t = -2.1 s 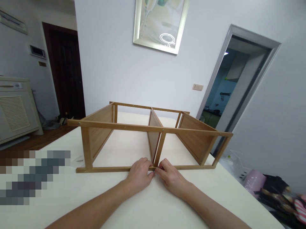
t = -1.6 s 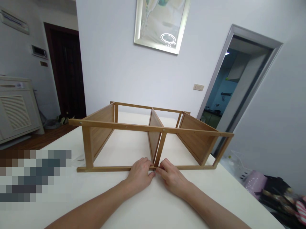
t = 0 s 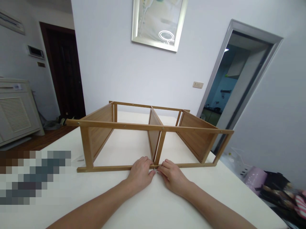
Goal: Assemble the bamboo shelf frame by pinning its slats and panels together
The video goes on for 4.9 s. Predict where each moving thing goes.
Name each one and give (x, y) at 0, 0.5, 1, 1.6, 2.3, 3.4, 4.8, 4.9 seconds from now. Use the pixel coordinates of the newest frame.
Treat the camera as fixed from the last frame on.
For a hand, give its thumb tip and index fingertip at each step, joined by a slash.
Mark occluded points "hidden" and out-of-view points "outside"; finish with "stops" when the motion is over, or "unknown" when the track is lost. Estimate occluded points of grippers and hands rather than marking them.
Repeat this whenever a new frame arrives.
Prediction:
small metal hex key: (157, 170) (158, 170) (157, 170) (156, 170) (164, 162) (164, 133) stops
left hand: (153, 170)/(152, 167) (154, 170)/(153, 167) (154, 170)/(153, 168) (154, 170)/(153, 169) (154, 167)/(152, 172) (163, 134)/(165, 130) stops
right hand: (161, 171)/(159, 175) (162, 168)/(161, 171) (161, 171)/(163, 176) (163, 173)/(160, 175) (171, 168)/(164, 167) (175, 132)/(166, 132) (174, 130)/(167, 135) (175, 131)/(167, 135)

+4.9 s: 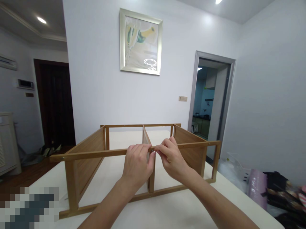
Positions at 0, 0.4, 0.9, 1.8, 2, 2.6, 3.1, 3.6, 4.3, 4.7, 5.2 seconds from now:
bamboo shelf frame: (147, 154) (147, 154) (147, 154) (148, 151) (148, 151) (145, 148) (140, 147) (139, 147) (136, 147) stops
small metal hex key: (153, 149) (154, 150) (156, 153) (159, 149) (165, 152) (192, 146) (189, 151) (187, 154) (185, 151) (185, 149) (185, 152)
left hand: (152, 151)/(153, 148) (152, 152)/(153, 148) (151, 151)/(153, 148) (148, 149)/(155, 145) (147, 147)/(153, 144) (141, 139)/(138, 140) (138, 135)/(138, 135) (185, 154)/(185, 149) (183, 153)/(183, 150) (181, 152)/(185, 151) (183, 153)/(184, 149)
right hand: (160, 148)/(154, 153) (162, 151)/(155, 152) (160, 152)/(157, 156) (166, 151)/(161, 152) (172, 154)/(167, 154) (196, 150)/(192, 148) (195, 156)/(189, 154) (197, 157)/(188, 153) (194, 154)/(186, 153) (194, 151)/(182, 152) (191, 151)/(185, 153)

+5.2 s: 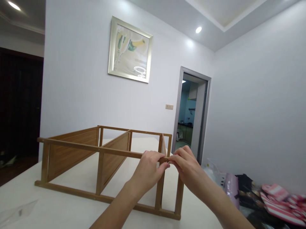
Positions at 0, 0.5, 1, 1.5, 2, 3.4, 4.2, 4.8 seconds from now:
small metal hex key: (168, 161) (167, 161) (168, 162) (168, 161) (169, 164) (161, 218) stops
left hand: (167, 163)/(168, 158) (167, 164)/(167, 158) (167, 164)/(167, 157) (166, 163)/(168, 157) (167, 163)/(167, 157) (156, 217)/(154, 215) stops
right hand: (174, 160)/(168, 163) (174, 161)/(169, 162) (176, 163)/(170, 165) (176, 161)/(170, 163) (174, 167)/(170, 166) (173, 220)/(166, 226) (170, 220)/(163, 222) (172, 219)/(162, 218)

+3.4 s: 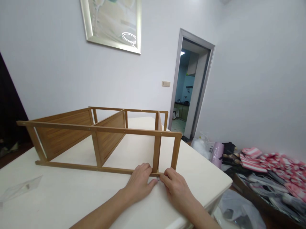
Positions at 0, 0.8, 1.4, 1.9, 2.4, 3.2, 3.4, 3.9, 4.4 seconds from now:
right hand: (168, 179)/(163, 183) (166, 179)/(160, 181) (167, 178)/(159, 178) (162, 179)/(159, 182) (163, 175)/(158, 181) (167, 178)/(160, 179) (166, 177)/(159, 178) (167, 179)/(159, 179) (164, 177)/(162, 180)

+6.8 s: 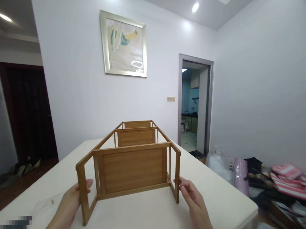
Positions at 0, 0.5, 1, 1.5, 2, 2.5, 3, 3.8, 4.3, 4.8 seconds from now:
bamboo shelf frame: (137, 138) (141, 139) (153, 145) (151, 146) (153, 148) (151, 153) (148, 154) (146, 156) (146, 156) (144, 157)
small metal hex key: hidden hidden (148, 203) (139, 207) (114, 212) (107, 188) (98, 163) (97, 162) (96, 165) (94, 165)
left hand: (92, 179)/(90, 182) (74, 178)/(75, 181) (90, 181)/(95, 177) (121, 217)/(124, 217) (90, 210)/(93, 207) (82, 190)/(75, 176) (96, 168)/(98, 159) (95, 167)/(98, 158) stops

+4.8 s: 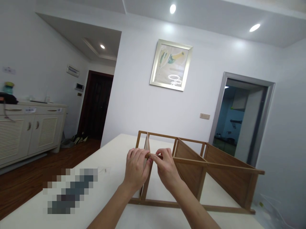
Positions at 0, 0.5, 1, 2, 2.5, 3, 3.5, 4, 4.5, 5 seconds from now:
small metal hex key: (150, 157) (148, 157) (151, 156) (151, 158) (144, 172) (138, 201) stops
left hand: (148, 158)/(150, 153) (148, 158)/(150, 154) (148, 157)/(151, 154) (138, 176)/(141, 169) (133, 201)/(137, 200) (134, 199)/(137, 199) (134, 201)/(137, 199) stops
right hand: (157, 157)/(149, 156) (156, 157)/(149, 157) (156, 156)/(152, 155) (159, 157)/(152, 158) (152, 176)/(144, 177) (144, 202)/(141, 203) (145, 202)/(141, 204) (144, 203)/(140, 205) (145, 203)/(141, 206) (143, 204)/(141, 207)

